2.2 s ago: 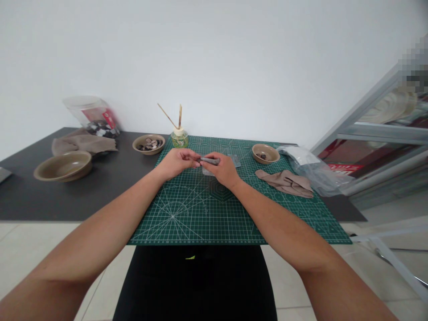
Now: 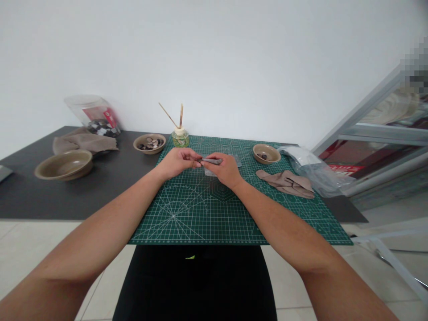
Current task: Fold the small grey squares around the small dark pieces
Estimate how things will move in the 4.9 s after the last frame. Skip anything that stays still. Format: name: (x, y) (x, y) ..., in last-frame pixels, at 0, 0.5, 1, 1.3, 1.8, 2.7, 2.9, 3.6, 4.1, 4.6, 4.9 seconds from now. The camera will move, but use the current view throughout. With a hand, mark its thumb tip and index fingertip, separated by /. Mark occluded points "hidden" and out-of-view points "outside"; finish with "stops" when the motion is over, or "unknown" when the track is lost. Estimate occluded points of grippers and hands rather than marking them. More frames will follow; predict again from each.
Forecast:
right hand: (201, 162)/(202, 162) (202, 160)/(203, 160) (201, 163)/(201, 161) (201, 162)/(201, 162) (200, 163)/(201, 161) (205, 160)/(205, 160) (207, 160)/(207, 157) (202, 163)/(193, 156) (202, 164)/(193, 153) stops

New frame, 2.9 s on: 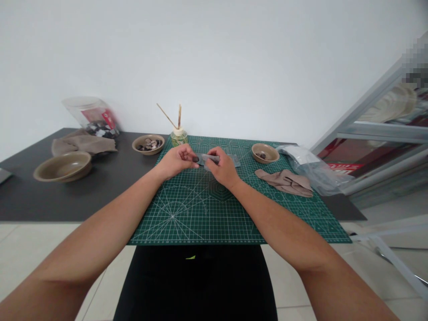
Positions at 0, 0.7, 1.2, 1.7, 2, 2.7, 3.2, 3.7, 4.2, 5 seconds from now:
grey square pad: (211, 160) (205, 164) (204, 164) stops
right hand: (206, 160)/(206, 157) (201, 163)/(192, 157) (201, 164)/(192, 154) (202, 163)/(194, 153) stops

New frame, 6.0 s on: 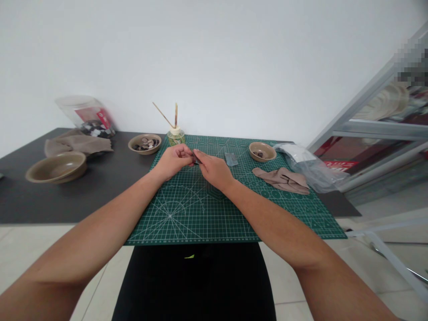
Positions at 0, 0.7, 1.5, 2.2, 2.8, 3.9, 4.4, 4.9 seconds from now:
grey square pad: (198, 160) (198, 160) (197, 161) (200, 159) (200, 159) (204, 158) (206, 158) (195, 177)
left hand: (195, 161)/(191, 157) (195, 159)/(191, 155) (196, 160)/(191, 157) (197, 157)/(190, 156) (197, 158)/(190, 155) (197, 159)/(195, 151) (197, 158)/(194, 153) (193, 150)/(191, 152)
right hand: (201, 163)/(190, 151) (201, 163)/(190, 150) (201, 163)/(190, 150) (202, 162)/(193, 148) (201, 162)/(192, 149) (203, 158)/(194, 151) (203, 158)/(200, 155) (196, 178)/(192, 165)

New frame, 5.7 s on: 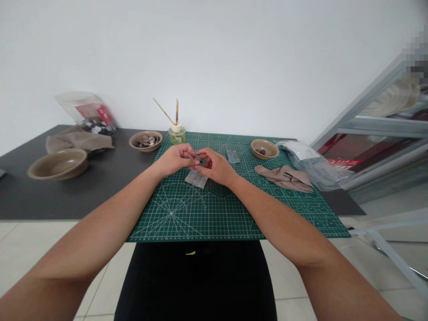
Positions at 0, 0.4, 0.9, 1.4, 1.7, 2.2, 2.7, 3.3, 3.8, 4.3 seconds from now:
small dark piece: (197, 159) (198, 165) (199, 172) (200, 172) (200, 171) hidden hidden hidden hidden hidden
left hand: (200, 164)/(193, 158) (199, 171)/(193, 164) (196, 184)/(196, 171) stops
right hand: (194, 168)/(194, 156) (197, 170)/(196, 165) (201, 178)/(198, 174) (199, 175)/(199, 174) stops

